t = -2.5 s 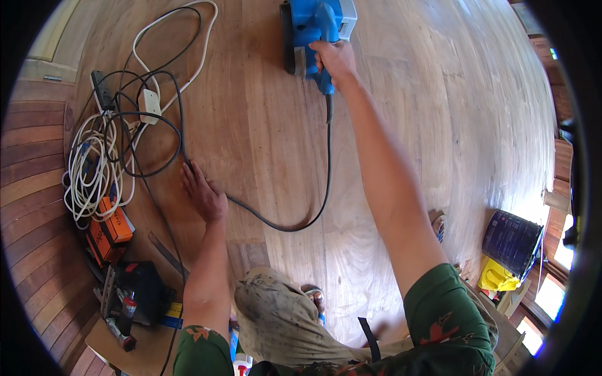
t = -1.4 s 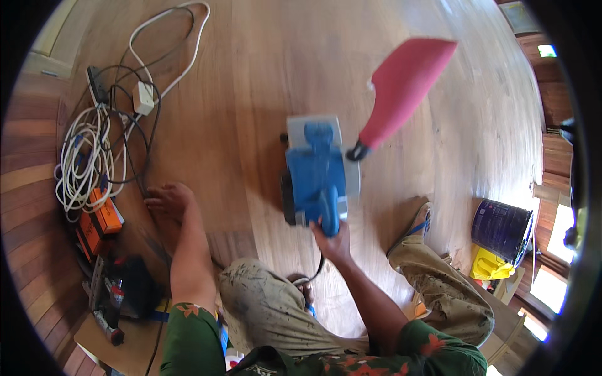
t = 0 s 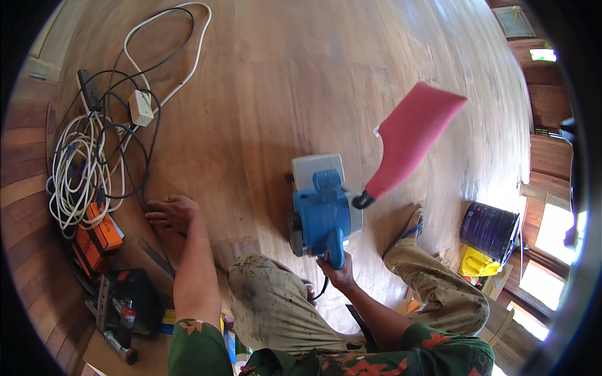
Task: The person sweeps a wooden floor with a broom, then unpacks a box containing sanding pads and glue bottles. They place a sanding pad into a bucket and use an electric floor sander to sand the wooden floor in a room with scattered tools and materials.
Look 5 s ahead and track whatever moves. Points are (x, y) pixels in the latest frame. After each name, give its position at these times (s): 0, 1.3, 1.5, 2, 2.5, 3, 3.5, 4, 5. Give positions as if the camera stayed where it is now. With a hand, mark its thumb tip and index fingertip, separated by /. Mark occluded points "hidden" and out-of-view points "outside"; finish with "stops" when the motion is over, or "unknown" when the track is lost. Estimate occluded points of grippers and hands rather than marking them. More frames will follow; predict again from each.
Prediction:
blue belt sander with pink dust bag: (322, 209) (287, 138) (270, 85) outside outside outside (245, 9) outside (225, 98)
white extension socket with white lead: (140, 107) (140, 107) (140, 107) (140, 107) (140, 107) (140, 107) (121, 129) (112, 118) (112, 118)
black power cord: (149, 160) (149, 160) (149, 160) (149, 160) (149, 160) (149, 160) (140, 172) (141, 157) (141, 157)
left hand: (166, 200)/(148, 204) (172, 201)/(153, 204) (172, 201)/(153, 204) (174, 202)/(155, 206) (174, 203)/(157, 209) (211, 106)/(210, 85) (119, 103)/(112, 97) (191, 153)/(179, 134) (193, 232)/(170, 229)
right hand: (317, 259)/(325, 258) (283, 188)/(292, 186) (271, 128)/(279, 134) (238, 5)/(245, 8) outside/(238, 2) (235, 15)/(242, 18) (243, 34)/(250, 37) (227, 17)/(237, 20) (234, 135)/(243, 135)

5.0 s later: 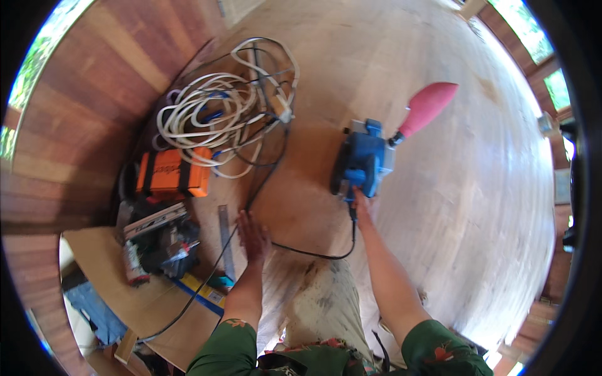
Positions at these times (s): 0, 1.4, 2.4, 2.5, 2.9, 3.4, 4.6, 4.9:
blue belt sander with pink dust bag: (364, 160) (379, 120) (344, 223) (339, 236) (374, 157) (398, 128) (348, 224) (342, 235)
left hand: (264, 227)/(249, 212) (259, 225)/(249, 210) (255, 225)/(247, 209) (254, 224)/(246, 208) (256, 223)/(246, 208) (260, 222)/(248, 207) (248, 226)/(245, 206) (244, 227)/(243, 208)
right hand: (355, 186)/(358, 189) (372, 136)/(375, 144) (324, 255)/(329, 258) (318, 269)/(323, 271) (363, 181)/(364, 182) (390, 134)/(393, 140) (327, 254)/(332, 259) (319, 263)/(322, 263)

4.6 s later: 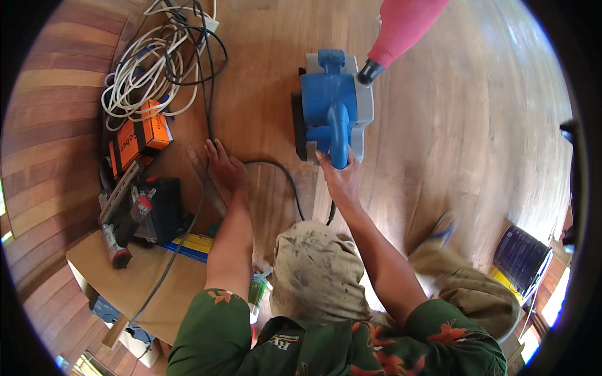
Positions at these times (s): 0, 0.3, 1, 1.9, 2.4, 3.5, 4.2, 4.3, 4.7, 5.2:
blue belt sander with pink dust bag: (331, 105) (327, 121) (267, 143) (255, 159) (261, 94) (247, 157) (288, 146) (294, 144) (292, 159) (255, 168)
left hand: (229, 159)/(216, 139) (228, 163)/(216, 142) (240, 220)/(229, 200) (233, 214)/(220, 194) (241, 212)/(224, 195) (233, 214)/(224, 194) (226, 211)/(214, 192) stops
right hand: (319, 153)/(329, 157) (313, 168)/(320, 167) (256, 185)/(271, 182) (238, 199)/(254, 195) (244, 120)/(259, 114) (240, 197)/(254, 190) (278, 186)/(291, 181) (283, 183)/(295, 180) (273, 199)/(284, 195) (248, 211)/(261, 201)

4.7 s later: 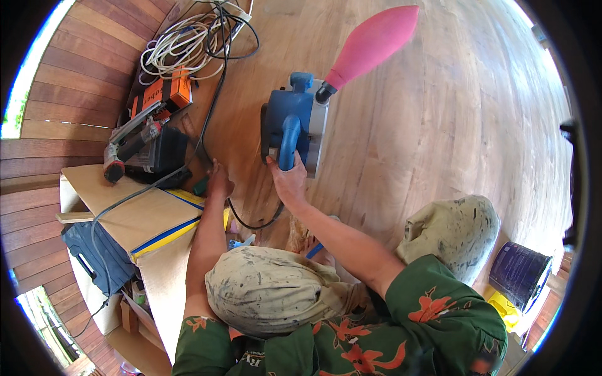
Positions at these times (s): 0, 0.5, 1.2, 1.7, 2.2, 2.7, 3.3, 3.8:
blue belt sander with pink dust bag: (293, 124) (260, 127) (260, 122) (282, 116) (286, 117) (273, 118) (246, 119) (244, 119)
left hand: (227, 183)/(219, 164) (227, 183)/(221, 164) (223, 184)/(220, 163) (223, 185)/(219, 164) (223, 186)/(218, 164) (224, 184)/(220, 164) (209, 148)/(203, 144) (241, 138)/(225, 101)
right hand: (270, 158)/(280, 159) (244, 164)/(258, 161) (245, 161)/(260, 160) (261, 150)/(276, 155) (263, 150)/(277, 156) (252, 153)/(267, 158) (227, 159)/(243, 154) (226, 166)/(238, 150)

